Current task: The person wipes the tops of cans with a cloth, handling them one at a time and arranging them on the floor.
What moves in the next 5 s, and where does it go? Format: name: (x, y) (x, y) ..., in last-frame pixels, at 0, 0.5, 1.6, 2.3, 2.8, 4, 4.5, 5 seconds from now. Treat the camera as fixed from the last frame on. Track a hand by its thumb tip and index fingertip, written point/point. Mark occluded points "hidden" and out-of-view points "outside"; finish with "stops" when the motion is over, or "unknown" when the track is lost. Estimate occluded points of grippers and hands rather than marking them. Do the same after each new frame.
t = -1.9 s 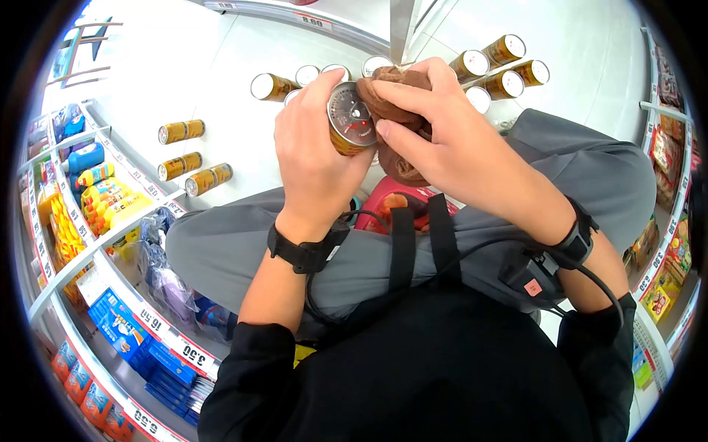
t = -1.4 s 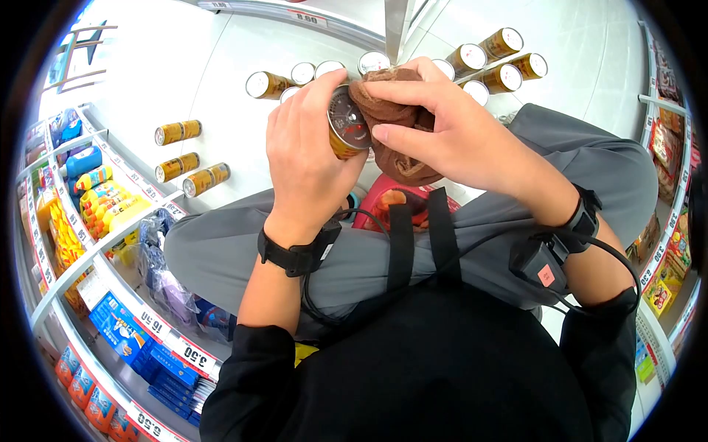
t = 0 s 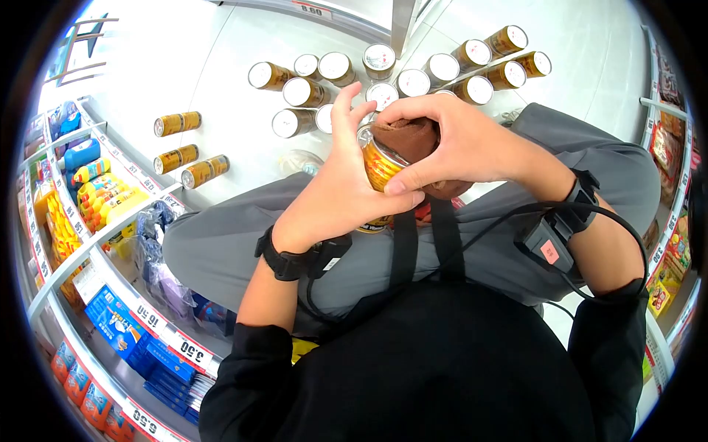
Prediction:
brown cloth: (414, 144) (448, 143) (444, 107) (437, 107) (436, 128) (431, 126) (416, 91) (424, 95)
gold Red Bull can: (382, 164) (376, 142) (353, 110) (353, 113) (346, 113) (354, 113) (340, 114) (352, 135)
left hand: (418, 198)/(358, 84) (366, 126)/(357, 70) (364, 138)/(308, 84) (331, 99)/(329, 84) (380, 144)/(304, 79) (377, 130)/(331, 78) (349, 141)/(322, 84) (308, 123)/(364, 98)
right hand: (397, 183)/(383, 134) (411, 87)/(383, 93) (414, 111)/(395, 57) (401, 95)/(393, 69) (398, 80)/(380, 67) (397, 72)/(381, 71) (397, 140)/(392, 100) (425, 143)/(395, 116)

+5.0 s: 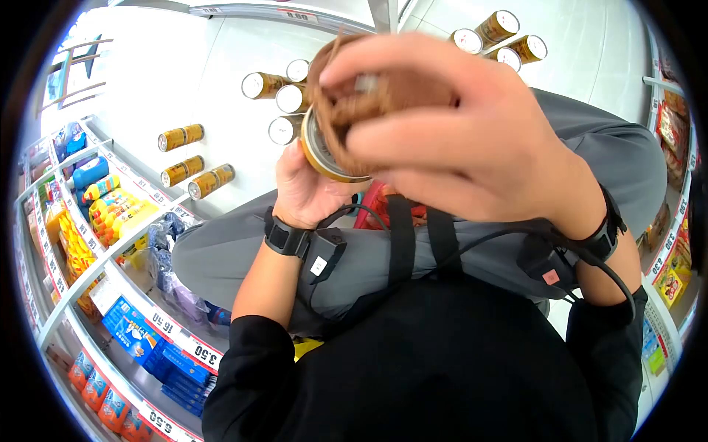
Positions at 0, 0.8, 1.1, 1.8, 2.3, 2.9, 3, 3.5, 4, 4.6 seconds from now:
brown cloth: (376, 102) (426, 144) (402, 128) (432, 118) (445, 123) (461, 179) (465, 185) (429, 145) (401, 87) (403, 130)
gold Red Bull can: (330, 144) (343, 155) (348, 172) (355, 143) (341, 137) (325, 171) (324, 172) (327, 155) (340, 150) (340, 160)
left hand: (286, 137)/(340, 106) (297, 141)/(349, 99) (307, 177)/(351, 94) (338, 164)/(338, 92) (350, 169)/(322, 88) (358, 195)/(295, 163) (354, 201)/(286, 162) (361, 195)/(304, 115) (342, 167)/(328, 115) (346, 173)/(334, 121)
right hand: (385, 150)/(345, 129) (386, 108)/(353, 77) (403, 159)/(368, 146) (418, 129)/(402, 126) (396, 105)/(397, 90) (392, 139)/(399, 159) (390, 174)/(408, 171) (390, 164)/(416, 143) (422, 156)/(431, 147) (401, 184)/(414, 169)

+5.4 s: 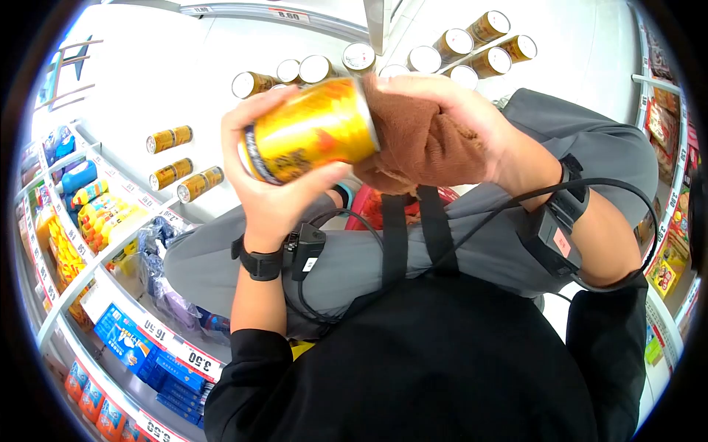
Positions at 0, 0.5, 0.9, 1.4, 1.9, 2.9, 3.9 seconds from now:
brown cloth: (418, 138) (408, 190) (422, 210) (410, 213) (391, 149) (388, 157) (328, 206)
gold Red Bull can: (310, 130) (295, 149) (313, 175) (313, 144) (267, 45) (272, 64) (274, 70)
left hand: (337, 160)/(264, 88) (222, 170)/(284, 108) (239, 213)/(315, 99) (318, 159)/(299, 88) (284, 56)/(257, 30) (294, 76)/(274, 53) unknown
right hand: (378, 71)/(360, 107) (349, 156)/(341, 157) (368, 203)/(369, 187) (356, 194)/(377, 183) (369, 248)/(384, 224) (386, 229)/(386, 221) (329, 248)/(335, 227)

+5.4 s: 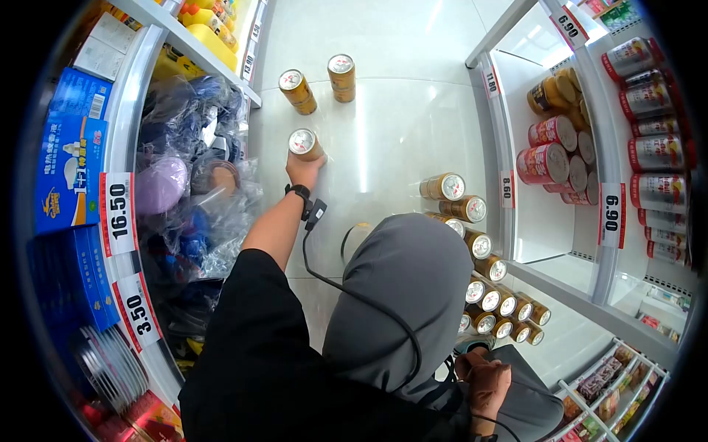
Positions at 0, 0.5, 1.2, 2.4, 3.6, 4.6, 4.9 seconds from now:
brown cloth: (472, 370) (504, 384) (581, 374) (534, 378) (570, 404) (551, 395) (546, 396)
gold Red Bull can: (304, 145) (309, 138) (586, 357) (568, 330) (535, 370) (516, 367) (527, 364)
gold Red Bull can: (314, 160) (408, 178) (567, 415) (550, 371) (547, 374) (524, 367) (534, 367)
left hand: (325, 155)/(305, 143) (389, 177)/(359, 126) (556, 415)/(582, 371) (552, 383)/(569, 346) (530, 380)/(563, 359) (504, 378)/(540, 355) (515, 368)/(551, 351)
right hand: (501, 365)/(491, 362) (532, 371)/(519, 366) (607, 370)/(599, 351) (567, 356)/(542, 357) (575, 400)/(586, 383) (547, 393)/(563, 370) (560, 379)/(562, 362)

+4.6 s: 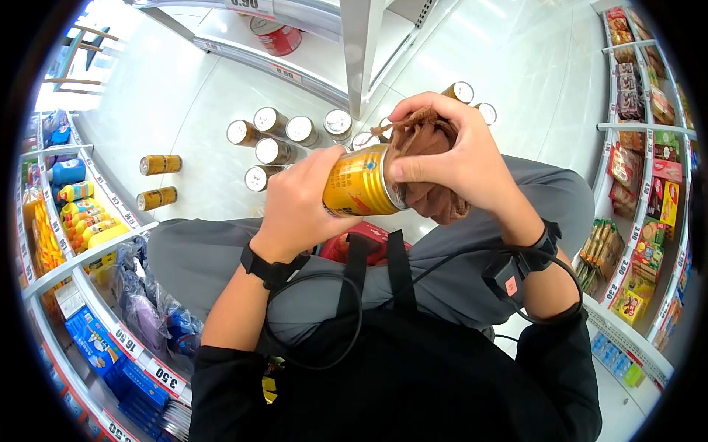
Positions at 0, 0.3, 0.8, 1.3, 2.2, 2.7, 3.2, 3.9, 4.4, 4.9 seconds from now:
brown cloth: (426, 164) (434, 169) (425, 166) (426, 210) (459, 228) (412, 210) (409, 210) (454, 214) (421, 193) (395, 194)
gold Red Bull can: (364, 182) (362, 168) (341, 152) (372, 181) (433, 204) (408, 188) (404, 185) hidden hidden hidden
gold Red Bull can: (301, 188) (295, 180) (302, 189) (328, 207) (310, 208) (297, 169) (297, 170) (334, 184) (348, 201) (352, 197)
left hand: (363, 206)/(345, 147) (353, 188)/(328, 134) (360, 180)/(331, 134) (376, 212)/(357, 173) (313, 141)/(304, 113) (249, 135)/(291, 131) (249, 136)/(297, 131) (325, 155)/(334, 135) (377, 214)/(332, 144) (377, 212)/(337, 138)
right hand: (391, 172)/(392, 121) (403, 133)/(389, 115) (386, 165)/(374, 108) (389, 211)/(370, 141) (433, 213)/(440, 180) (400, 190)/(413, 171) (395, 192)/(412, 172) (436, 188)/(434, 178) (400, 165)/(397, 145) (359, 205)/(354, 140)

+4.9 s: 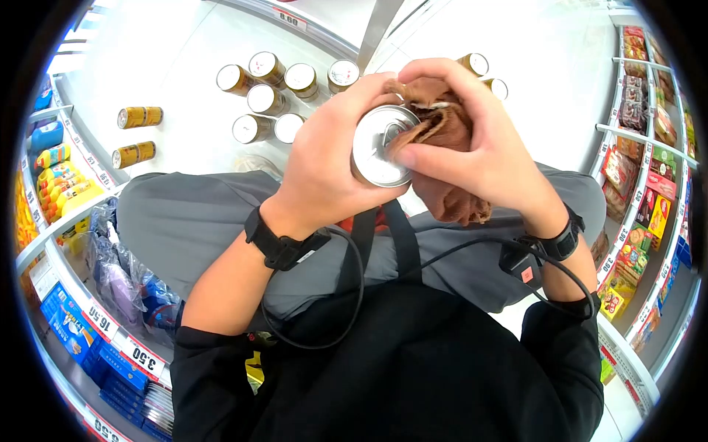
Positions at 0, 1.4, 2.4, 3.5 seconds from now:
brown cloth: (442, 149) (439, 170) (409, 193) (431, 183)
gold Red Bull can: (385, 147) (386, 141) (381, 175) (417, 151)
left hand: (404, 170)/(386, 72) (405, 163)/(385, 64) (387, 186)/(382, 94) (356, 89)/(319, 51)
right hand: (398, 157)/(397, 80) (394, 148)/(373, 103) (376, 194)/(368, 131) (413, 159)/(424, 134)

